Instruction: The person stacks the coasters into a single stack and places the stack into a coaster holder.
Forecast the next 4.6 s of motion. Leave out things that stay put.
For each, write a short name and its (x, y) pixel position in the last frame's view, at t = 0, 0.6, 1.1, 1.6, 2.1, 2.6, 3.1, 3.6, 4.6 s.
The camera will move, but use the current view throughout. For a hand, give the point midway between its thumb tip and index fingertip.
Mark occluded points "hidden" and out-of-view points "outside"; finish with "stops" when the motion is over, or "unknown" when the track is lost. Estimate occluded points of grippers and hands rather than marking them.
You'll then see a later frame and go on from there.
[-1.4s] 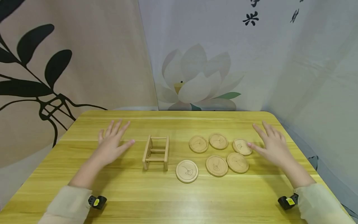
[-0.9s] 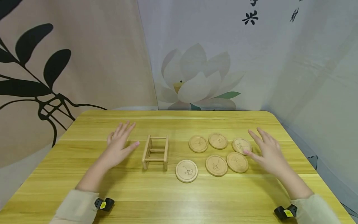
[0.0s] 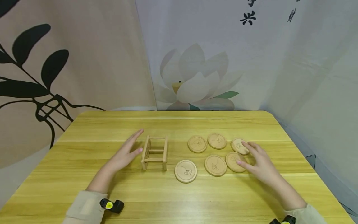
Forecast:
round wooden coaster: (236, 162) (236, 162) (236, 162) (236, 161) (237, 161) (236, 162) (236, 162) (237, 160) (221, 160)
left hand: (140, 138) (141, 144) (143, 147) stops
right hand: (236, 151) (233, 158) (232, 160) (232, 161) (231, 162) (231, 161) (231, 161) (232, 160) (217, 160)

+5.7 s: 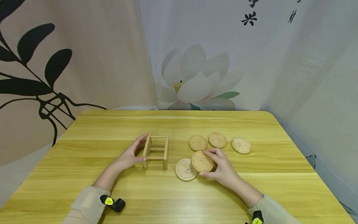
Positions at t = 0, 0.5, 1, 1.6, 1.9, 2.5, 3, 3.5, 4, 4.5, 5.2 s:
round wooden coaster: (202, 162) (197, 163) (191, 166) (188, 167) stops
right hand: (198, 162) (192, 164) (186, 166) (182, 168) (182, 169) (182, 170) (183, 170) (192, 167) (202, 164) (209, 164) (212, 165)

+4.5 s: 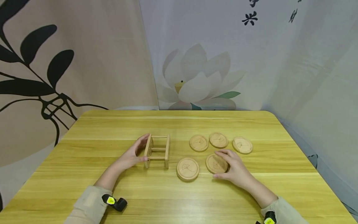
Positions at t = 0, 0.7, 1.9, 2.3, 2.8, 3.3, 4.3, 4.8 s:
round wooden coaster: (217, 164) (217, 164) (217, 164) (217, 164) (217, 162) (212, 162) (195, 166) (191, 167)
right hand: (210, 163) (213, 165) (212, 164) (212, 164) (212, 163) (208, 162) (191, 166) (187, 167)

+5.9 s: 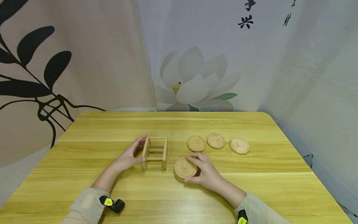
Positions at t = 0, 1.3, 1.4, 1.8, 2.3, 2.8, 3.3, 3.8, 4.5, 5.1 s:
right hand: (181, 168) (197, 160) (200, 159) (211, 154) (222, 149) (229, 146) (236, 144) stops

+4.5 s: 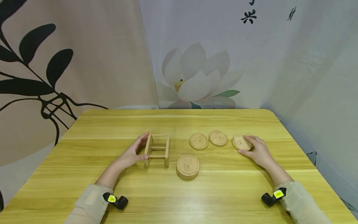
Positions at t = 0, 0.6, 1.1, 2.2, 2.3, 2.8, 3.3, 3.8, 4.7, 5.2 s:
pale round wooden coaster: (242, 143) (243, 143) (243, 142) (234, 145) (233, 146) (228, 147) (223, 149) (219, 150) (208, 152) (204, 153)
right hand: (238, 143) (239, 142) (239, 142) (230, 144) (229, 145) (224, 147) (219, 150) (214, 151) (204, 152) (199, 154)

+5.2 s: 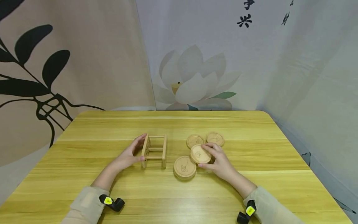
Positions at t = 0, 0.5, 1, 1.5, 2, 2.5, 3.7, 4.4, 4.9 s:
pale round wooden coaster: (201, 154) (196, 156) (191, 159) (188, 161) stops
right hand: (196, 155) (191, 157) (187, 160) (183, 163) (182, 164) (181, 168) (195, 151) (208, 141) (211, 138)

